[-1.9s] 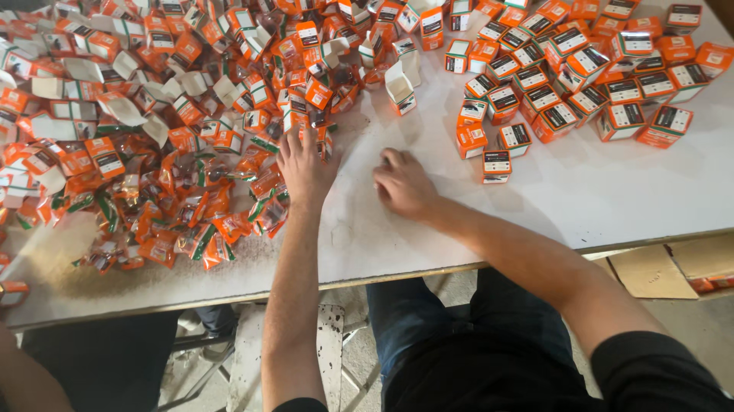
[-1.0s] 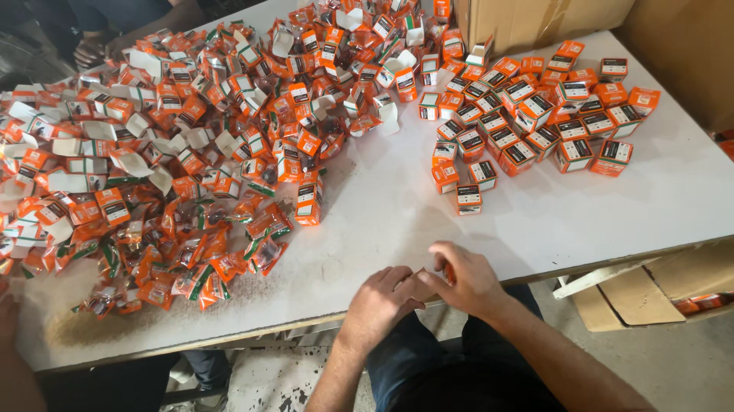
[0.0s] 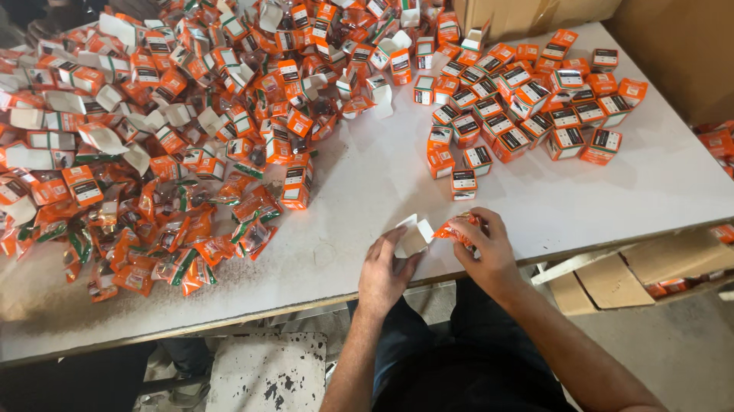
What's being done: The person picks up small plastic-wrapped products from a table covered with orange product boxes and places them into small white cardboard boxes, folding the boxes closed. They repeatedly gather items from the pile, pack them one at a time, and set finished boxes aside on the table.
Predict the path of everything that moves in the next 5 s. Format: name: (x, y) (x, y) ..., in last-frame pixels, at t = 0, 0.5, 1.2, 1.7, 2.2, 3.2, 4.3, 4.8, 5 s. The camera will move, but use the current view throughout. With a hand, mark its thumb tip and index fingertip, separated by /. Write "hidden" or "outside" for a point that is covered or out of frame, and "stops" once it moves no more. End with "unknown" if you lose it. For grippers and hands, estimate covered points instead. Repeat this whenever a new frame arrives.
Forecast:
small orange and white carton: (412, 238) (409, 241) (412, 243) (416, 240) (413, 241) (422, 251) (544, 153) stops
small orange and white carton: (380, 95) (380, 95) (380, 95) (380, 95) (380, 95) (380, 95) (380, 95) (405, 74) (415, 103)
orange plastic-wrapped packet: (456, 229) (414, 248) (415, 249) (422, 242) hidden hidden hidden hidden hidden
orange plastic-wrapped packet: (253, 237) (253, 237) (253, 237) (253, 237) (253, 237) (253, 237) (410, 250) hidden hidden
left hand: (417, 258)/(403, 229) (420, 258)/(406, 230) (421, 265)/(406, 237) (412, 265)/(417, 243) (417, 262)/(413, 247) (415, 273)/(418, 255) (320, 130)/(318, 118) (400, 88)/(401, 83) (395, 134)/(393, 123)
right hand: (452, 244)/(449, 220) (433, 255)/(416, 241) (420, 259)/(419, 242) (427, 258)/(430, 235) (424, 252)/(419, 237) (435, 272)/(430, 258) (413, 285)/(398, 246) (427, 267)/(422, 258) (439, 265)/(414, 245)

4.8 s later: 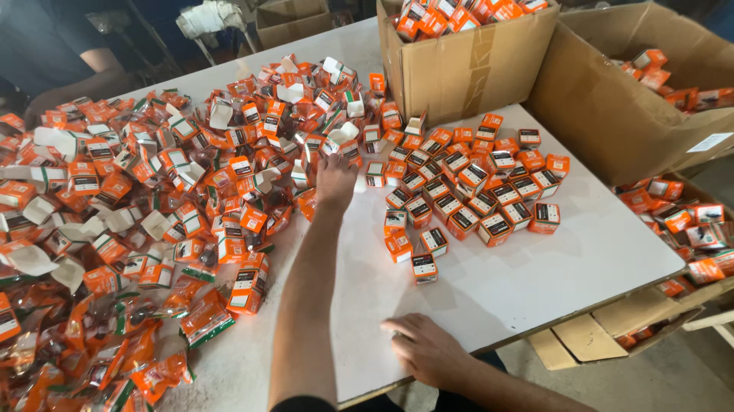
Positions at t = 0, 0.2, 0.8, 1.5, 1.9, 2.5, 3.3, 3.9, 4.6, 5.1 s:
small orange and white carton: (351, 175) (358, 210) (368, 335) (381, 325) (368, 327) (379, 333) (379, 330) (389, 344) (392, 340) (506, 248)
orange plastic-wrapped packet: hidden hidden hidden (429, 338) (381, 320) (383, 341) (382, 327) hidden hidden hidden
orange plastic-wrapped packet: (161, 376) (161, 376) (161, 376) (161, 376) (161, 376) (161, 376) (161, 376) (161, 376) (161, 376) (198, 370)
left hand: (353, 170)/(354, 166) (353, 216)/(349, 206) (357, 332)/(352, 335) (391, 344)/(371, 311) (390, 349)/(369, 310) (396, 349)/(377, 317) (387, 353)/(384, 332) (390, 356)/(369, 345) (390, 364)/(389, 348) (219, 362)/(207, 354)
right hand: (402, 353)/(395, 344) (414, 347)/(386, 329) (383, 330)/(388, 324) (423, 344)/(427, 306) (401, 349)/(377, 330) (387, 331)/(386, 320) (404, 352)/(390, 327) (399, 359)/(385, 335) (407, 357)/(389, 337) (492, 288)/(490, 269)

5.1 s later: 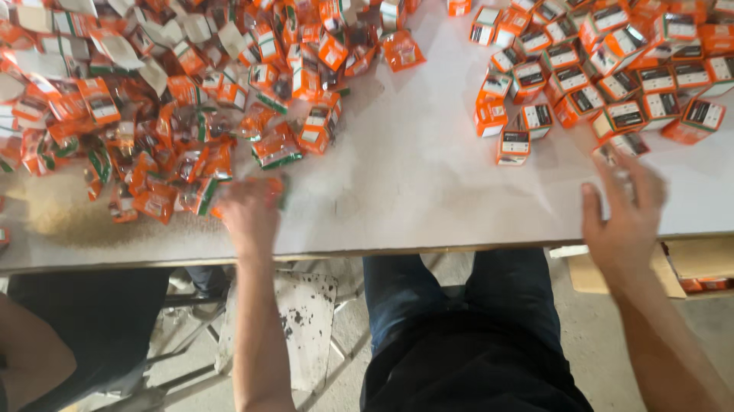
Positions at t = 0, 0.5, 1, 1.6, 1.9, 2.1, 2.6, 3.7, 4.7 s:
small orange and white carton: (620, 149) (666, 139) stops
small orange and white carton: (317, 129) (328, 117) (459, 124) (448, 218) (446, 220) (445, 216) (440, 207) (447, 205) (455, 222)
orange plastic-wrapped packet: (266, 192) (428, 210) (495, 144) (481, 205) (478, 214) (475, 212) (464, 206) (453, 207) hidden
left hand: (282, 194)/(272, 183) (344, 122)/(324, 100) (387, 156)/(367, 98) (443, 243)/(446, 211) (419, 237)/(429, 217) (437, 249)/(427, 221) (445, 232)/(431, 194) (442, 230)/(445, 209) (446, 237)/(434, 222)
right hand: (576, 191)/(585, 170) (420, 215)/(420, 198) (467, 150)/(468, 129) (463, 204)/(460, 194) (459, 206)/(453, 196) (460, 204)/(455, 197) (449, 211)/(463, 183) (464, 221)/(467, 196) (460, 238)/(451, 215)

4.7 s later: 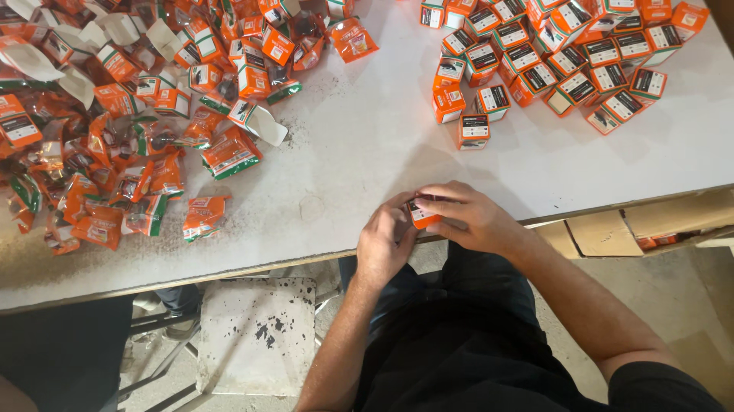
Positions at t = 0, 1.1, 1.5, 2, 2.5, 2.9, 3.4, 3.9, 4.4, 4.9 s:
small orange and white carton: (424, 213) (425, 214) (549, 139) (564, 125) stops
small orange and white carton: (257, 121) (257, 121) (257, 121) (261, 126) (390, 196) (410, 212) (415, 210) (411, 201) (412, 195) (409, 192)
orange plastic-wrapped packet: (205, 216) (205, 216) (231, 207) (386, 178) hidden hidden hidden (418, 212) (418, 207) (417, 204)
left hand: (417, 228)/(404, 214) (417, 233)/(411, 224) (248, 206)/(236, 192) (250, 124)/(259, 102) (394, 213)/(379, 183) (399, 223)/(391, 207) (415, 228)/(398, 205) (414, 225)/(404, 191) (418, 219)/(407, 189) (414, 218)/(411, 197)
right hand: (431, 228)/(420, 205) (435, 231)/(423, 213) (502, 185)/(504, 160) (379, 192)/(385, 176) (416, 217)/(398, 203) (418, 207)/(423, 200) (441, 187)/(437, 180) (411, 223)/(414, 200) (415, 201)/(418, 192) (417, 215)/(413, 190)

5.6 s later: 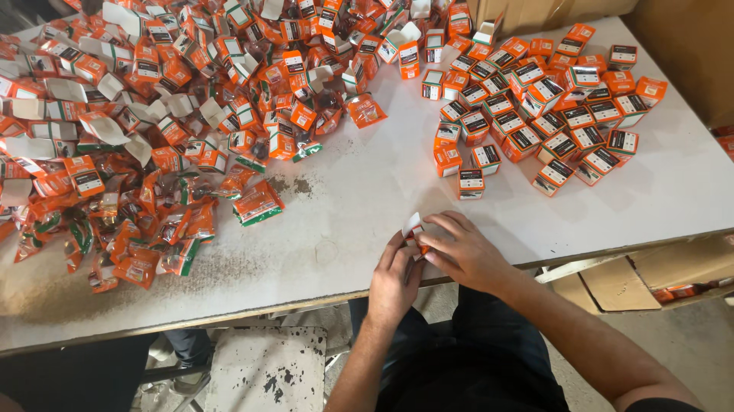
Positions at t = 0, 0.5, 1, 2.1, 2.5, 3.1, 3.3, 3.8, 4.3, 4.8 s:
small orange and white carton: (416, 238) (424, 249) (428, 257) (428, 253) (444, 224) (468, 195) stops
small orange and white carton: (281, 142) (281, 142) (281, 142) (281, 142) (281, 142) (281, 142) (276, 127) (341, 216) (419, 245) (417, 251)
orange plastic-wrapped packet: hidden hidden hidden hidden hidden (415, 203) (407, 213) (416, 232) (426, 254) (447, 248)
left hand: (421, 262)/(415, 249) (425, 269)/(419, 255) (419, 269)/(406, 245) (425, 268)/(423, 257) (375, 246)/(376, 232) (277, 162)/(276, 155) (284, 130)/(265, 122) (357, 209)/(343, 200) (419, 267)/(408, 242) (426, 272)/(401, 258)
right hand: (428, 258)/(419, 237) (432, 250)/(429, 227) (436, 272)/(418, 253) (446, 264)/(442, 256) (455, 238)/(450, 228) (349, 235)/(349, 191) (397, 242)/(400, 202) (430, 243)/(409, 228) (420, 261)/(420, 241) (434, 246)/(430, 232)

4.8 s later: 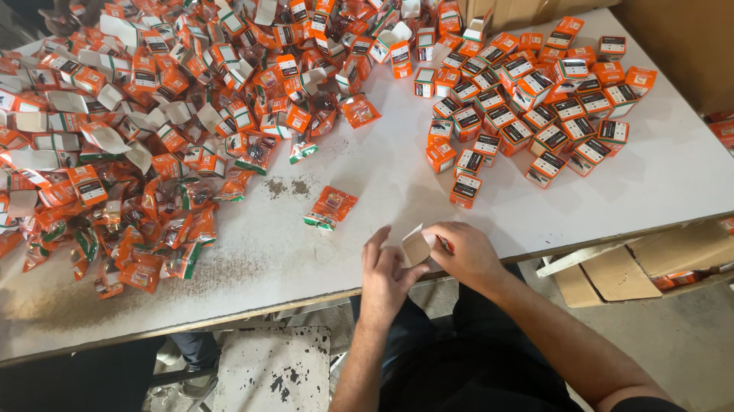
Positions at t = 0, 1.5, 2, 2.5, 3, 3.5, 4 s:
orange plastic-wrapped packet: (445, 244) (417, 253) (415, 251) (417, 244) hidden hidden hidden
left hand: (425, 267)/(399, 255) (425, 266)/(408, 237) (418, 271)/(409, 247) (417, 265)/(408, 248) (421, 264)/(409, 245) (423, 267)/(399, 244) (425, 276)/(420, 259)
right hand: (432, 242)/(427, 229) (422, 247)/(415, 238) (422, 264)/(419, 242) (436, 255)/(429, 232) (426, 257)/(414, 236) (433, 270)/(421, 248) (438, 269)/(421, 253)

